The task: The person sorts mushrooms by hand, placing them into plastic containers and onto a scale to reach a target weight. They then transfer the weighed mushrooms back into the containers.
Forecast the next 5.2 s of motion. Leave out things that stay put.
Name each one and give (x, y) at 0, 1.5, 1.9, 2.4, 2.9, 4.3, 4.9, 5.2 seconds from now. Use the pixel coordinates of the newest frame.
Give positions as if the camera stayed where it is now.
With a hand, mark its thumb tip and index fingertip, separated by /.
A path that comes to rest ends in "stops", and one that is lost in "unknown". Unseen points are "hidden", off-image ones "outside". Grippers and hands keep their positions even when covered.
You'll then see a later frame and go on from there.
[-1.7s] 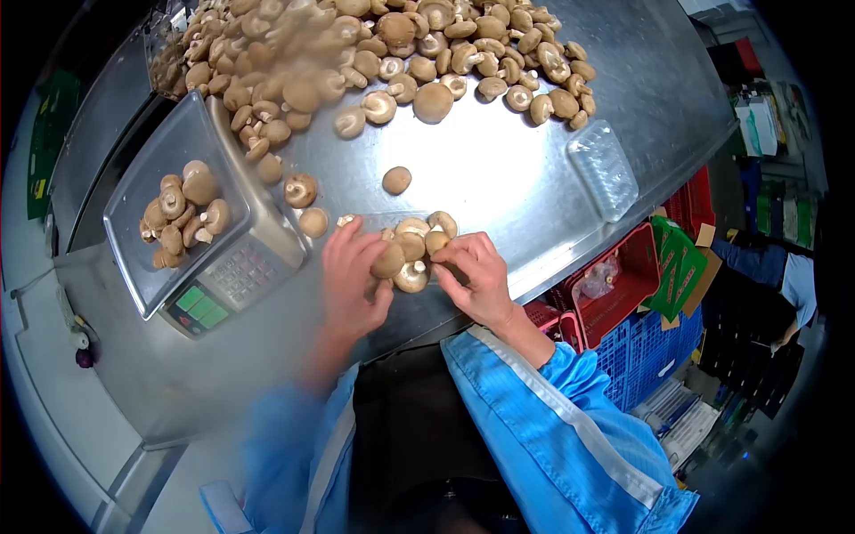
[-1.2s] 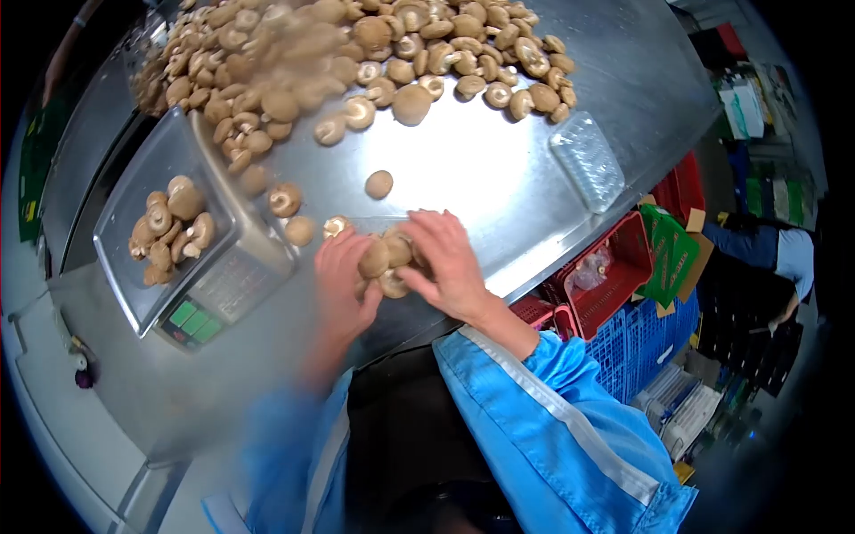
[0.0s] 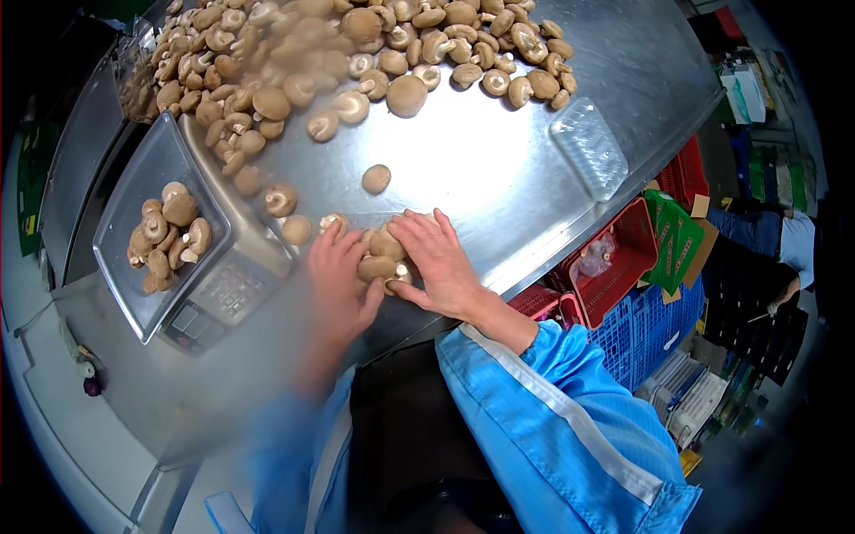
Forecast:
clear plastic mushroom tray: (381, 258) (377, 256) (376, 256) (377, 256) (386, 257) (318, 313) (292, 344) (289, 345)
small brown mushroom with white stem: (333, 224) (326, 228) (328, 230) (321, 243) (330, 253) (265, 308) (241, 341) (240, 342)
left hand: (377, 279)/(367, 243) (309, 294)/(307, 265) (327, 295)/(320, 270) (337, 301)/(327, 280) (278, 320)/(261, 304) (160, 327)/(157, 317) (255, 366)/(258, 354) (254, 367)/(255, 357)
right hand: (396, 283)/(393, 226) (444, 268)/(443, 229) (438, 267)/(438, 239) (442, 251)/(428, 218) (439, 244)/(426, 226) (371, 299)/(354, 273) (343, 319)/(325, 294) (336, 321)/(321, 295)

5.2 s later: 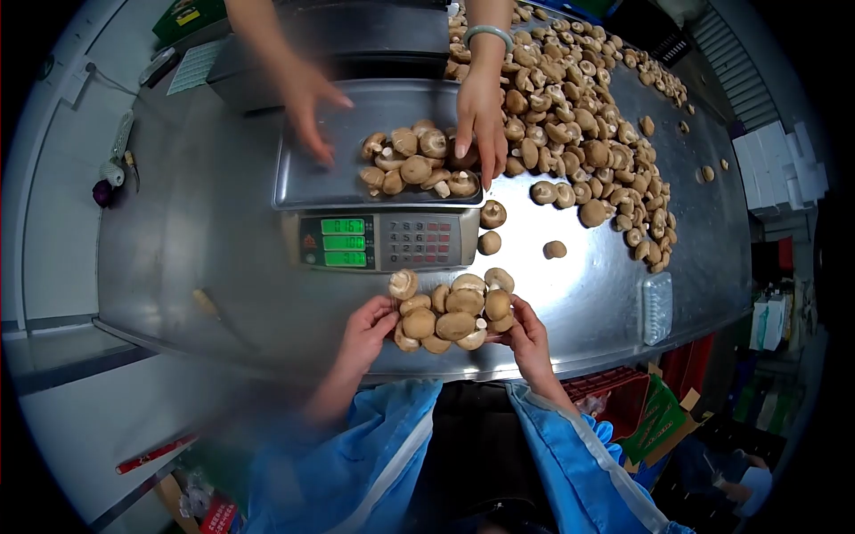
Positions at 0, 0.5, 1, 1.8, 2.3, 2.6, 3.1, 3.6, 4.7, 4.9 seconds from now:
clear plastic mushroom tray: (454, 314) (436, 275) (418, 168) (412, 154) stops
small brown mushroom with white stem: (403, 284) (383, 249) (367, 144) (327, 127) (442, 297) (511, 283) (580, 352) stops
left hand: (394, 313)/(402, 306) (372, 273)/(375, 266) (356, 164)/(359, 162) (351, 122)/(341, 115) (464, 300)/(455, 265) (501, 310)/(492, 275) (541, 317)/(543, 288) (549, 325)/(552, 303) (564, 329)/(565, 314) (567, 331)/(568, 318)
right hand: (509, 317)/(503, 294) (494, 290)/(489, 265) (483, 186)/(477, 162) (501, 238)/(493, 228) (454, 279)/(439, 278) (531, 284)/(519, 276) (655, 309)/(675, 300) (647, 311)/(675, 294) (648, 312)/(667, 293) (678, 306)/(683, 287)

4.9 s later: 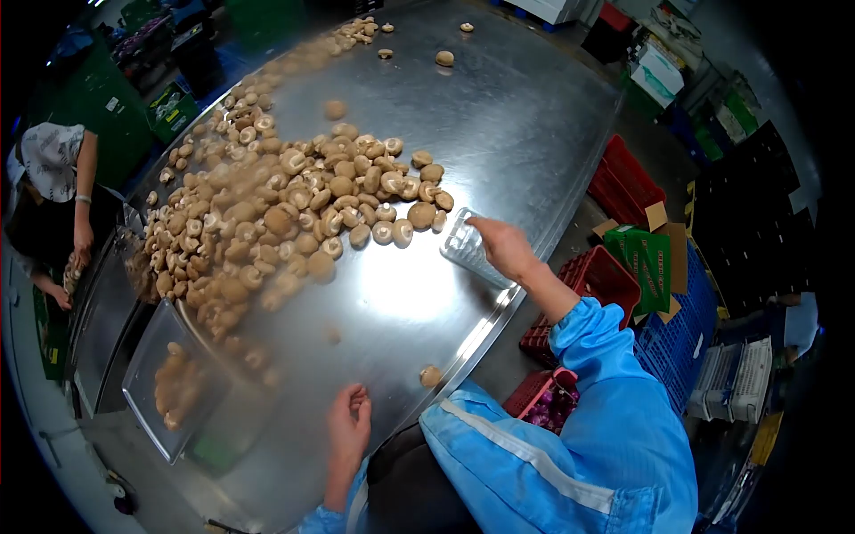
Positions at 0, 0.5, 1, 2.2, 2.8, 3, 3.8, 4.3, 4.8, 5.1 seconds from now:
clear plastic mushroom tray: (480, 247) (472, 169) (359, 193) (350, 373) (311, 403) stops
small round brown mushroom: hidden hidden hidden hidden hidden hidden (320, 416) (357, 409) (358, 410) (316, 422)
left hand: (366, 400)/(360, 387) (366, 372)/(359, 361) (361, 347)/(355, 337) (335, 418)/(326, 399) (295, 437)/(286, 421) (295, 438)/(286, 425) (302, 428)/(294, 410) (305, 449)/(278, 437) (310, 445)/(291, 433) (312, 443)/(293, 431)
right hand: (486, 237)/(468, 217) (478, 151)/(478, 136) (378, 177)/(366, 182) (385, 354)/(371, 343) (346, 411)/(342, 413) (358, 408)/(356, 409) (316, 431)/(293, 414) (340, 424)/(332, 398) (344, 421)/(343, 407) (318, 439)/(302, 422)

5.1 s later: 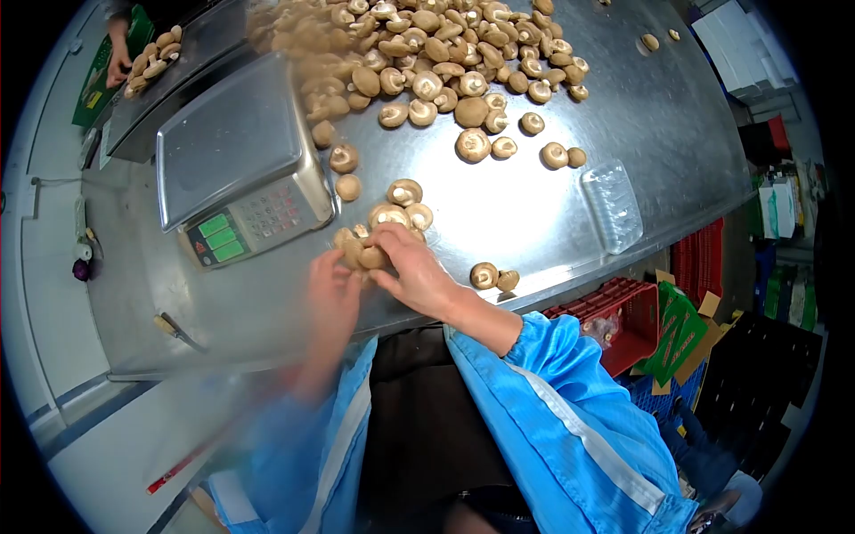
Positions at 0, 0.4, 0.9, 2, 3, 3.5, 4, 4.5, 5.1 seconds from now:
clear plastic mushroom tray: (383, 232) (383, 232) (383, 232) (331, 206) (236, 139) stops
round tan mushroom: (349, 187) (349, 187) (349, 187) hidden (341, 183) (352, 194) (365, 198) (369, 196) (391, 187)
small round brown mushroom: (374, 256) (395, 282) (421, 312) stops
left hand: (356, 277)/(343, 252) (367, 267)/(339, 234) (342, 286)/(316, 259) (283, 244)/(278, 231) (182, 212)/(179, 206) (185, 208)/(180, 201) (337, 209)/(334, 201) stops
right hand: (377, 274)/(374, 245) (390, 259)/(384, 233) (472, 279)/(472, 254) (398, 208)/(396, 187) (341, 190)/(346, 163) (351, 203)/(351, 182) (362, 204)/(366, 181) (365, 199)/(369, 182) (386, 189)/(392, 172)

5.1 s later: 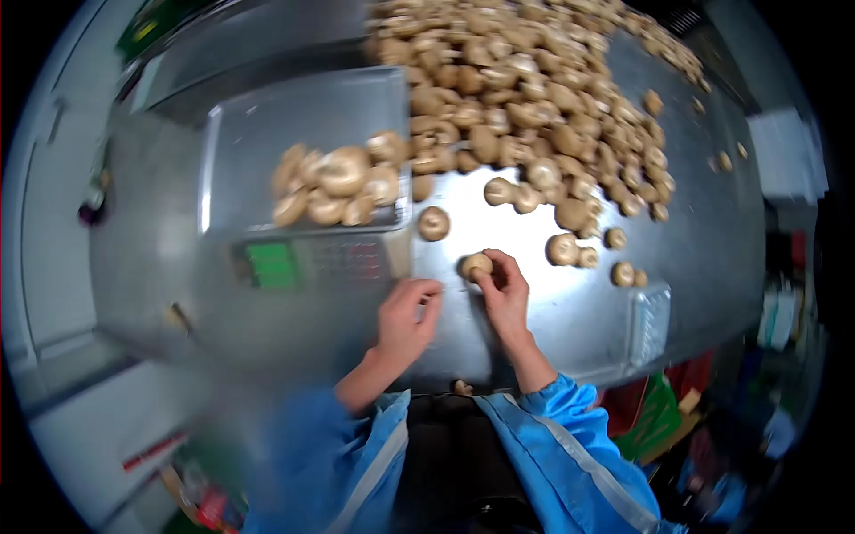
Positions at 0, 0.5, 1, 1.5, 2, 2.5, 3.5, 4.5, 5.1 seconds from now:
clear plastic mushroom tray: hidden hidden hidden (656, 331) (658, 336) (579, 364) (556, 337) (562, 173) (561, 226)
round tan mushroom: (476, 267) (522, 266) (522, 266) (522, 266) (522, 266) (522, 266) (522, 266) hidden hidden
left hand: (437, 296)/(438, 288) (463, 304)/(462, 269) (492, 326)/(497, 309) (521, 355)/(523, 334) (515, 366)/(520, 354) (525, 365)/(529, 329) (529, 325)/(528, 323) (523, 175)/(527, 168) (518, 233)/(517, 218)
right hand: (474, 272)/(483, 255) (622, 297)/(648, 277) (639, 339)/(670, 322) (636, 340)/(668, 321) (641, 344)/(671, 326) (571, 391)/(598, 343) (588, 331)/(585, 311) (596, 190)/(593, 179) (598, 251)/(594, 231)

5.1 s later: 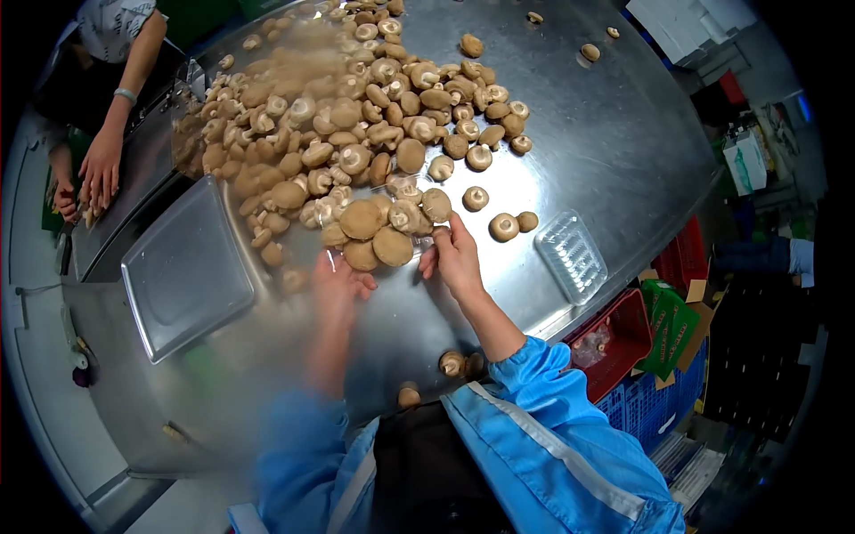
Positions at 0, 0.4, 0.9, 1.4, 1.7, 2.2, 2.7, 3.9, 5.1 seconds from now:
clear plastic mushroom tray: (386, 226) (281, 264) (193, 294) (172, 310) (175, 307) (189, 293) stops
left hand: (348, 254)/(347, 241) (239, 305)/(242, 294) (172, 328)/(171, 319) (142, 338)/(119, 315) (182, 328)/(147, 290) (185, 339)/(146, 307) (328, 410)/(313, 390) (363, 339)/(346, 322) (367, 337)/(349, 319)
right hand: (438, 227)/(431, 209) (332, 265)/(334, 237) (227, 303)/(230, 266) (233, 303)/(238, 259) (209, 331)/(194, 276) (200, 331)/(185, 284) unknown

